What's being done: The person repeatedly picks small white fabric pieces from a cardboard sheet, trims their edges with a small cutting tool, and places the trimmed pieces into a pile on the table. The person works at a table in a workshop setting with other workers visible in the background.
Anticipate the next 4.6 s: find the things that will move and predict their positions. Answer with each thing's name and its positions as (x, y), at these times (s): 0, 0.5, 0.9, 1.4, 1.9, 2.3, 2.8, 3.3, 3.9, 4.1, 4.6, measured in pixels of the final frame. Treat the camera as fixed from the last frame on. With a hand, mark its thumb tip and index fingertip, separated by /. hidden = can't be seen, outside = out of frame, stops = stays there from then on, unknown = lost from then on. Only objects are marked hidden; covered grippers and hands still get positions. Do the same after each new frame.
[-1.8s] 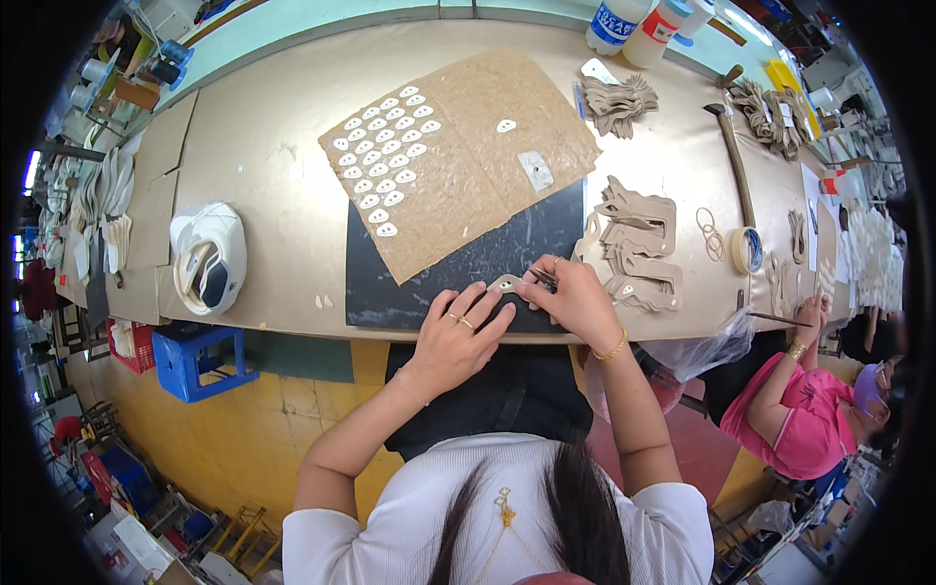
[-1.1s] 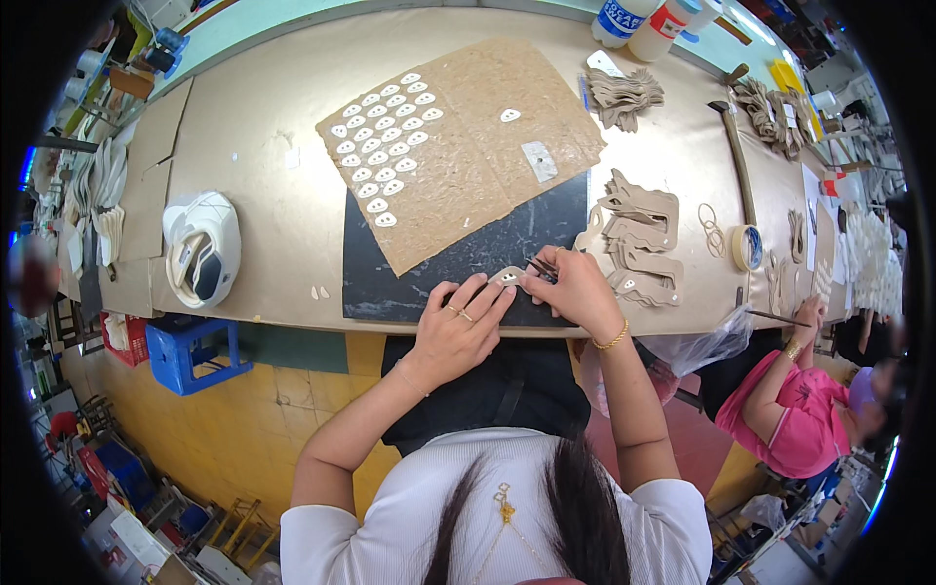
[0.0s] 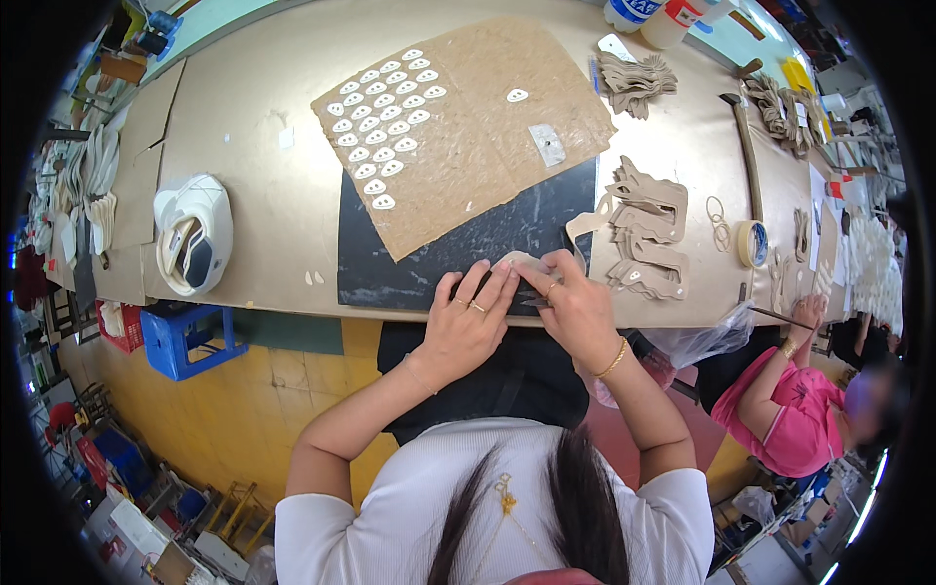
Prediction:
small black thread snips: (578, 256) (599, 252) (618, 248) (588, 261) (673, 293) (705, 293) (667, 232) (459, 158) (430, 172) (421, 176) (402, 187)
wavy beige fabric strip: (550, 272) (550, 274) (561, 274) (559, 277) (634, 270) (656, 278) stops
small white fabric piece: (513, 263) (511, 267) (513, 264) (542, 268) (574, 273) (601, 278) (624, 275) stops
left hand: (495, 314)/(511, 275) (498, 316)/(514, 276) (494, 306)/(509, 276) (513, 307)/(529, 269) (479, 288)/(470, 238) (469, 277)/(468, 243) (469, 280)/(470, 247) (440, 282)/(434, 241) (418, 251)/(400, 230) stops
right hand: (544, 300)/(519, 269) (546, 290)/(520, 262) (589, 236)/(588, 220) (564, 258)/(580, 248) (648, 269)/(652, 266) (684, 265)/(681, 265) (648, 229)/(661, 220) (483, 155)/(467, 149) (399, 194)/(395, 190) (400, 186)/(403, 186) (405, 179)/(407, 179)

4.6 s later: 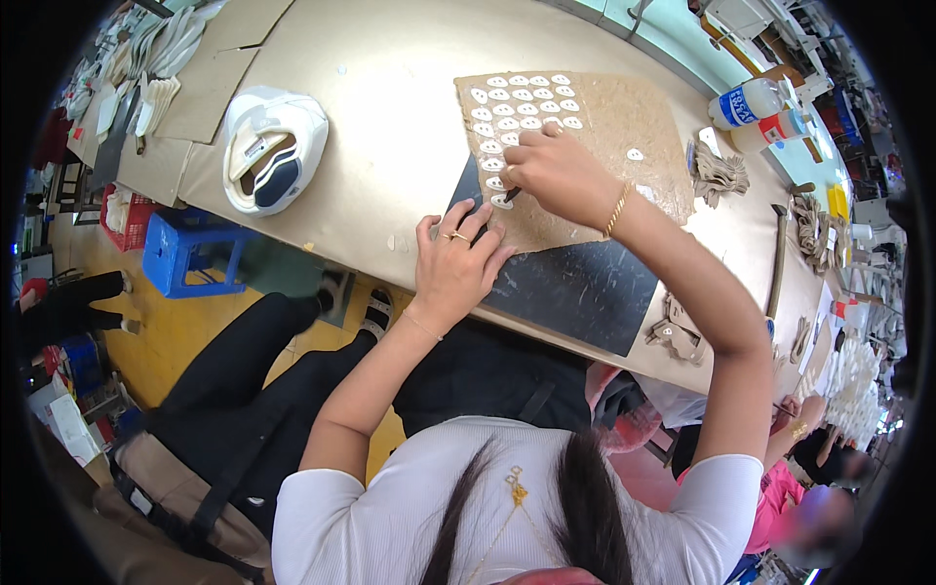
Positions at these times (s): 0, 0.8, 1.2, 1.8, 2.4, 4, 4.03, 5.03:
small black thread snips: (512, 192) (495, 192) (505, 191) (519, 190) (527, 193) (523, 217) (522, 218) (525, 211)
brown cardboard sheet: (573, 155) (573, 155) (573, 155) (609, 199) (596, 169) (603, 185) stops
small white fabric piece: (502, 202) (500, 201) (498, 203) (518, 205) (512, 203) (511, 233) stops
left hand: (505, 250)/(498, 229) (502, 247)/(495, 228) (501, 247)/(492, 229) (502, 244)/(498, 227) (500, 244)/(490, 231) (505, 274)/(496, 262) stops
right hand: (518, 185)/(519, 186) (489, 185)/(493, 179) (488, 191)/(494, 189) (529, 183)/(514, 184) (537, 181)/(531, 180) (533, 221)/(526, 216) (534, 227)/(526, 222) (534, 216)/(524, 213)

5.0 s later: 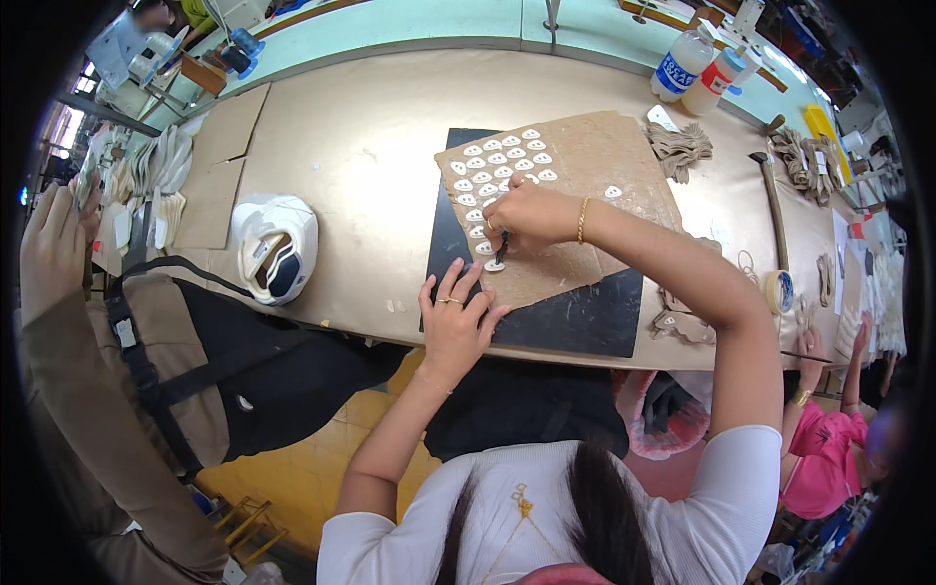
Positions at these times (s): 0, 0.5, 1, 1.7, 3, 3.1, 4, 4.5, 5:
small black thread snips: (503, 247) (523, 278) hidden hidden (690, 273) (696, 271) (595, 319) (594, 315) (561, 297)
wavy beige fabric strip: hidden hidden hidden hidden (682, 268) (684, 265) (612, 320) (611, 318) (598, 293)
small white fabric piece: (494, 266) (527, 292) (562, 313) (567, 317) (567, 319) (567, 319) (565, 321) (564, 316) hidden
left hand: (503, 310)/(488, 296) (505, 307)/(488, 297) (505, 304)/(488, 288) (542, 342)/(556, 323) (545, 331)/(555, 319) (543, 331)/(554, 318) (543, 357)/(556, 346) (543, 357)/(555, 343) (525, 342)/(535, 330)
right hand: (512, 249)/(503, 250) (522, 273)/(526, 275) (570, 301)/(573, 303) (584, 327)/(586, 327) (680, 274)/(687, 262) (681, 272)/(687, 260) (576, 318)/(588, 325) (573, 319)/(584, 321) (552, 313)/(563, 298)

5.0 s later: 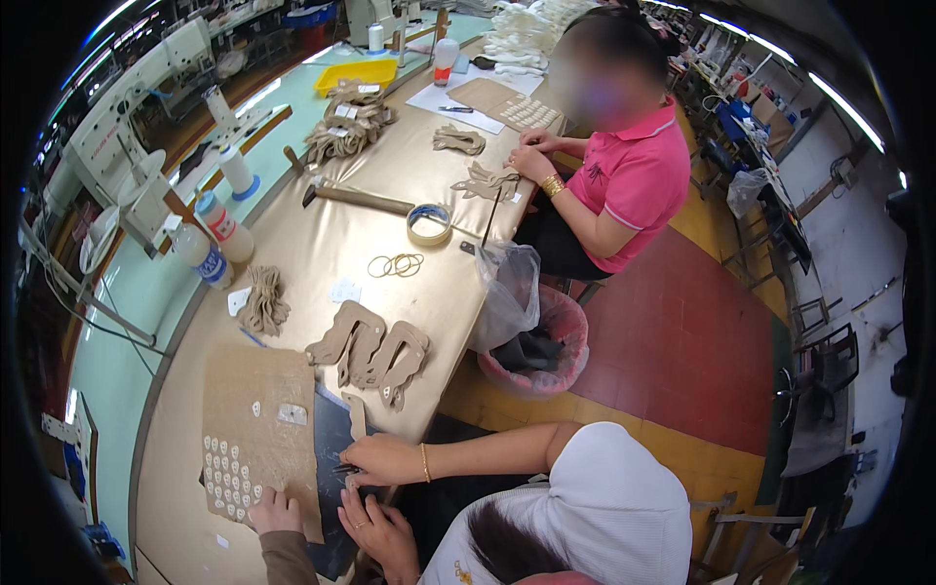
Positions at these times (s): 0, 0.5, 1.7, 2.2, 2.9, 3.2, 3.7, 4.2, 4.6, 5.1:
small black thread snips: (348, 468) (344, 463) hidden hidden (374, 460) (379, 456) (381, 452) (380, 453) (378, 453) (366, 452)
wavy beige fabric strip: (358, 431) (357, 426) (354, 432) (354, 432) (376, 442) stops
left hand: (379, 507)/(370, 497) (378, 506)/(372, 499) (379, 507)/(373, 510) (389, 507)/(378, 507) (406, 496)/(395, 492) (410, 494)/(398, 493) (407, 492)/(398, 490) (400, 495)/(371, 477) stops
right hand: (357, 481)/(352, 464) (356, 475)/(347, 459) (352, 483)/(352, 470) (355, 484)/(349, 471) (366, 473)/(363, 460) (372, 469)/(371, 458) (373, 464)/(372, 454) (373, 465)/(373, 454) (371, 465)/(372, 453) (365, 461)/(363, 451)

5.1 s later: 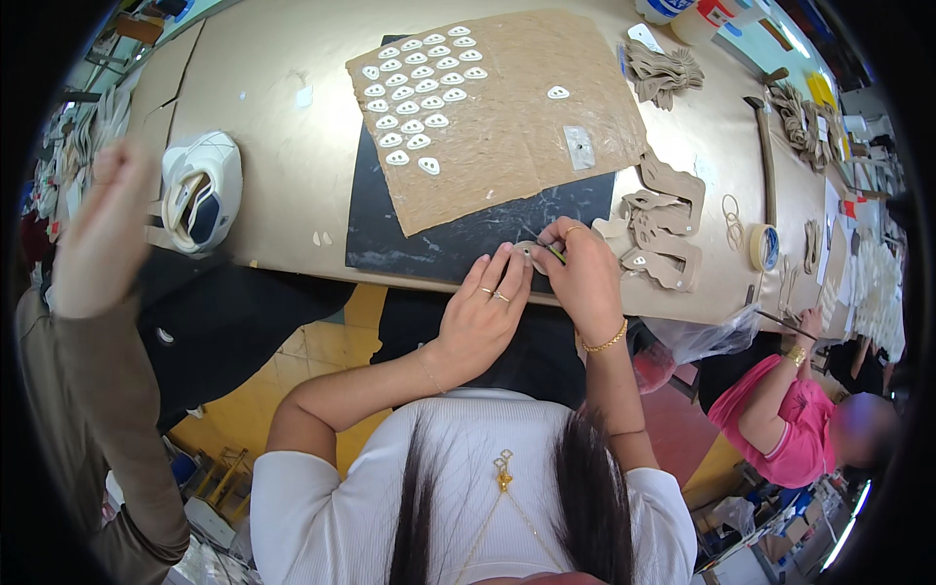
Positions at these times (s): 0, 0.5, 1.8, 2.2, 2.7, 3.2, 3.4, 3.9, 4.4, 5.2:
small black thread snips: (550, 247) (560, 231) (448, 155) (452, 152) (468, 124) (506, 127) (530, 129) (597, 85) (556, 75) (557, 74)
small white fabric piece: (429, 165) (429, 165) (429, 166) hidden hidden hidden hidden (578, 98) (542, 90) (542, 86)
left hand: (513, 306)/(524, 265) (538, 295)/(534, 265) (492, 271)/(479, 244) (471, 259)/(469, 231) (491, 233)/(484, 202) (485, 216)/(467, 180) (487, 217)/(472, 183) (504, 235)/(503, 199) (498, 250)/(498, 215) (494, 250)/(496, 214)
right hand: (537, 249)/(549, 243) (546, 239)/(562, 233) (443, 169)/(450, 148) (445, 168)/(458, 145) (462, 148)/(470, 133) (489, 140)/(488, 134) (509, 145)/(512, 139) (569, 96)/(575, 94) (542, 88)/(552, 83) (543, 82)/(556, 80)

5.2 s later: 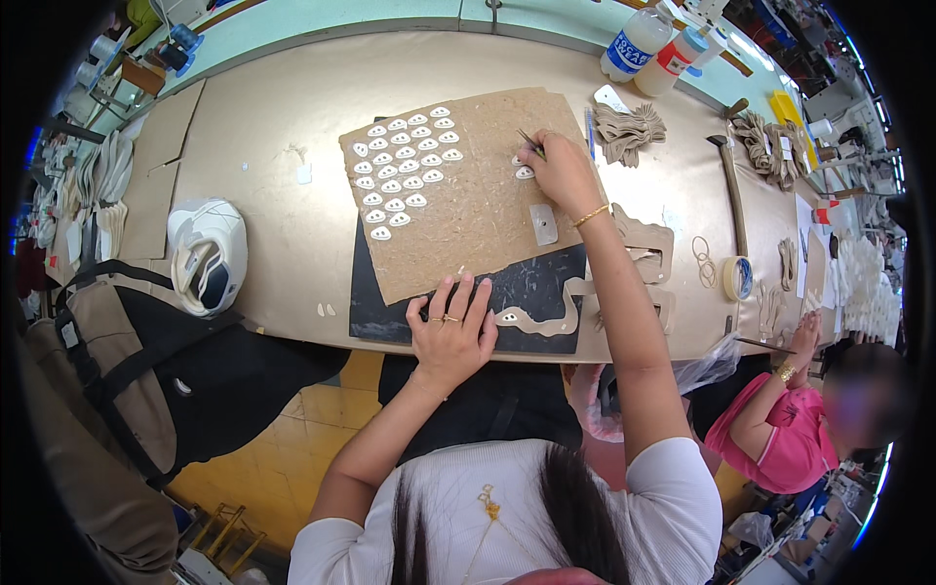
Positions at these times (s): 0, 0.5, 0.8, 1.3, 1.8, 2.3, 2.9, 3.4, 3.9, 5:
small black thread snips: (532, 145) (543, 137) (603, 289) (584, 305) (567, 307) (680, 306) (683, 308) (481, 234) hidden (431, 246)
wavy beige fabric strip: (556, 328) (556, 328) (556, 328) (552, 327) (567, 332) (661, 334) (648, 319) (647, 323) (647, 323) hidden
small white fabric piece: (509, 317) (509, 317) (510, 318) (511, 311) (525, 317) (626, 327) (616, 313) (621, 318) hidden hidden
small white fabric piece: (399, 219) (399, 219) (399, 219) (399, 219) (399, 219) (399, 219) (399, 219) (399, 219) (399, 219) (413, 258)
left hand: (484, 315)/(484, 283) (487, 313)/(479, 279) (489, 318)/(489, 292) (503, 351)/(508, 311) (491, 349)/(478, 301) (508, 342)/(514, 317) (510, 341)/(516, 312) (479, 331)/(445, 278) (433, 303)/(402, 270) (429, 305)/(393, 276)
right hand: (521, 154)/(532, 151) (526, 158)/(545, 134) (570, 285)/(587, 280) (555, 300)/(573, 292) (558, 306)/(562, 289) (664, 293)/(671, 290) (671, 295)/(680, 294) (491, 245)/(490, 222) (429, 225)/(430, 224) (445, 249)/(449, 248)

